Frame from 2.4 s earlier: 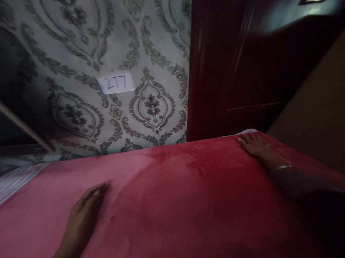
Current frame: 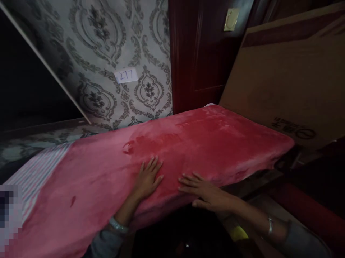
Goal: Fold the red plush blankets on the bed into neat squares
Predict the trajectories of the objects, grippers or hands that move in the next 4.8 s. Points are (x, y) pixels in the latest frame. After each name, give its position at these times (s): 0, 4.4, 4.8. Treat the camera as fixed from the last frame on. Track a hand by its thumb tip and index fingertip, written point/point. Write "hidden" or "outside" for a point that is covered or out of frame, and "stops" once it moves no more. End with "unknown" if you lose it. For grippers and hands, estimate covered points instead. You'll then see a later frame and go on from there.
red plush blanket: (164, 161) (175, 159) (177, 156)
left hand: (161, 176)/(162, 163) (45, 201)/(43, 198) (41, 201)/(41, 199)
right hand: (189, 204)/(177, 186) (175, 157)/(173, 156) (161, 162)/(158, 159)

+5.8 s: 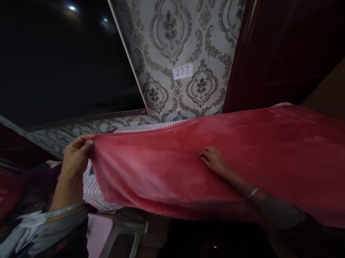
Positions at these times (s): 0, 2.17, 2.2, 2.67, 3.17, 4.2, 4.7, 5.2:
red plush blanket: (216, 161) (225, 145) (222, 148) (201, 159) (196, 152) (185, 150) (184, 145) (191, 147)
left hand: (96, 142)/(93, 138) (57, 100)/(56, 99) (66, 102)/(64, 101) (120, 131)/(121, 131) (126, 136)/(122, 135) (119, 163)/(116, 168) (116, 164)/(116, 169) (111, 169)/(110, 171)
right hand: (202, 157)/(199, 156) (233, 73)/(231, 73) (233, 73)/(231, 73) (194, 119)/(194, 121) (183, 119)/(183, 122) (197, 135)/(199, 135) unknown

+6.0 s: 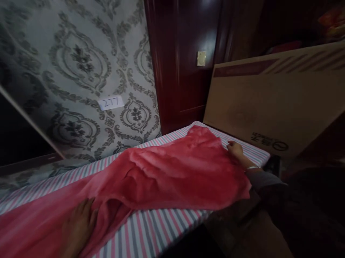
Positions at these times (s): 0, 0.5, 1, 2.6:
red plush blanket: (140, 183) (144, 180) (147, 177) (137, 181)

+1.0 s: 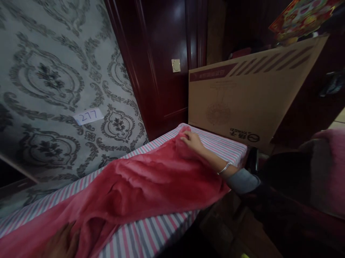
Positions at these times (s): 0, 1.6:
red plush blanket: (132, 190) (118, 196)
left hand: (74, 232)/(73, 227) (188, 163)/(191, 166)
right hand: (181, 138)/(180, 137) (220, 182)/(214, 181)

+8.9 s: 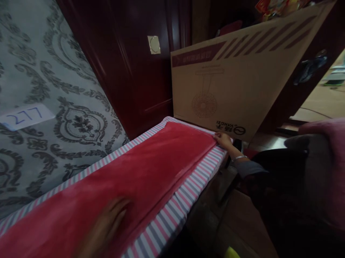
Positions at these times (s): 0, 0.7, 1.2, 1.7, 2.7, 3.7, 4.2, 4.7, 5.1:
red plush blanket: (116, 190) (118, 189) (129, 184) (135, 183) (136, 180) (144, 179) (141, 180) (139, 177) (137, 175)
right hand: (214, 136)/(214, 135) (215, 137)/(214, 137) (184, 127)/(182, 124) (178, 128)/(178, 127) (170, 129)/(173, 129) (176, 124)/(176, 124) (181, 126)/(183, 128) (190, 126)/(194, 129) (205, 133)/(209, 134)

